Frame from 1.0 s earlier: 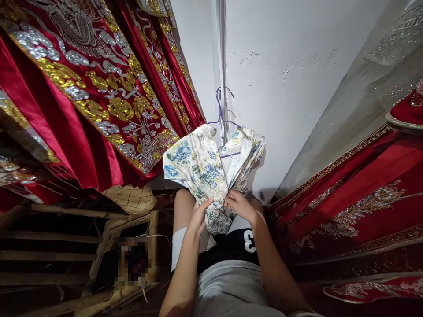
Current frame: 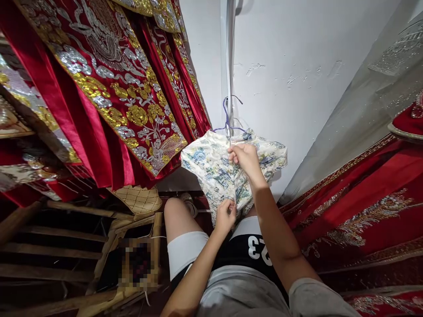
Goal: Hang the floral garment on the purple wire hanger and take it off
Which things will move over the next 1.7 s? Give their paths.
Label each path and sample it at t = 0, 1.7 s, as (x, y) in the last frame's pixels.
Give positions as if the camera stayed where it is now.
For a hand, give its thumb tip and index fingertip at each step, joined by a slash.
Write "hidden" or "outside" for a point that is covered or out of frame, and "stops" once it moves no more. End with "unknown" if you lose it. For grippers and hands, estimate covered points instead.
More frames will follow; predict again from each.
white floral garment: (228, 174) (236, 213)
left hand: (234, 208)/(235, 212) (241, 197)/(243, 194)

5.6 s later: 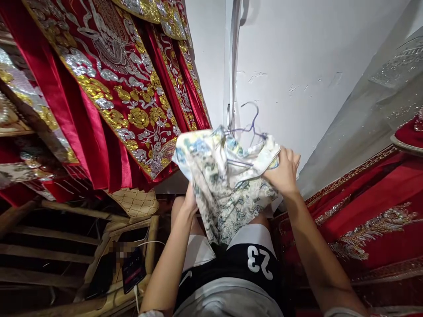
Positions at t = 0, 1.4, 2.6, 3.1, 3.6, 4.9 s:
white floral garment: (226, 182) (220, 179) (225, 183) (231, 180) (250, 199) (225, 189)
purple wire hanger: (248, 138) (229, 137) stops
right hand: (258, 165)/(269, 150) (228, 206)/(229, 214) (232, 154)/(231, 161) (237, 196)/(237, 204) unknown

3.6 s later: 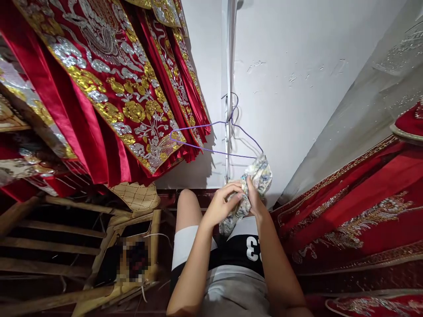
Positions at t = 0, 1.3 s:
white floral garment: (249, 192) (224, 182)
left hand: (239, 192)/(242, 193) (180, 156)/(187, 154)

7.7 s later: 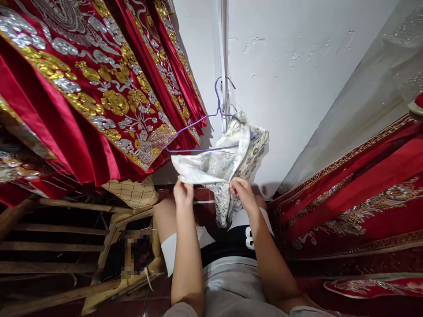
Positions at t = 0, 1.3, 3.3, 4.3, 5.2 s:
white floral garment: (228, 169) (216, 188) (234, 155) (222, 163) (217, 171)
purple wire hanger: (218, 123) (218, 123) (202, 104) (233, 104) (221, 121)
right hand: (231, 184)/(232, 190) (238, 152)/(229, 149) (282, 108)/(254, 109) (254, 139)/(266, 110) (227, 190)/(231, 198)

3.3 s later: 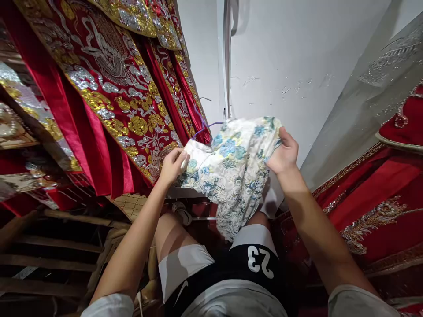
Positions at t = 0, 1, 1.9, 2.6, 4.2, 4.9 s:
white floral garment: (235, 172) (223, 179) (219, 187) (221, 184) (227, 177) (226, 201)
purple wire hanger: (208, 129) (234, 129) (224, 144) stops
left hand: (186, 155)/(187, 157) (206, 189)/(204, 182) (216, 211)/(210, 201) (211, 211)/(199, 204) unknown
right hand: (275, 133)/(252, 132) (253, 157)/(262, 133) (229, 206)/(232, 214) (229, 209)/(233, 217) (233, 192)/(234, 200) (231, 208)/(234, 217)

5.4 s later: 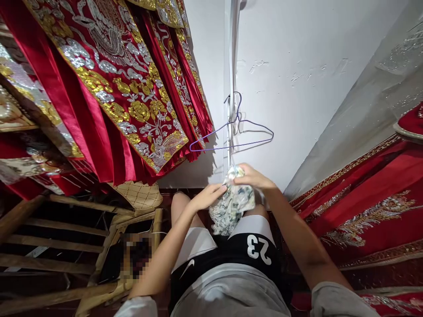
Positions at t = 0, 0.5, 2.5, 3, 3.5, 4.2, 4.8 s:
white floral garment: (233, 201) (223, 190) (212, 210) (217, 176) (218, 179) (220, 176) (226, 174)
purple wire hanger: (235, 129) (235, 129) (197, 143) (212, 138) (229, 132) stops
left hand: (226, 186)/(226, 191) (196, 185)/(192, 188) (221, 143)/(223, 147) unknown
right hand: (231, 184)/(230, 180) (251, 161)/(245, 159) (277, 219)/(236, 177) (247, 193)/(234, 198) (223, 204)/(227, 205) (229, 203)/(232, 212) (232, 150)/(231, 159)

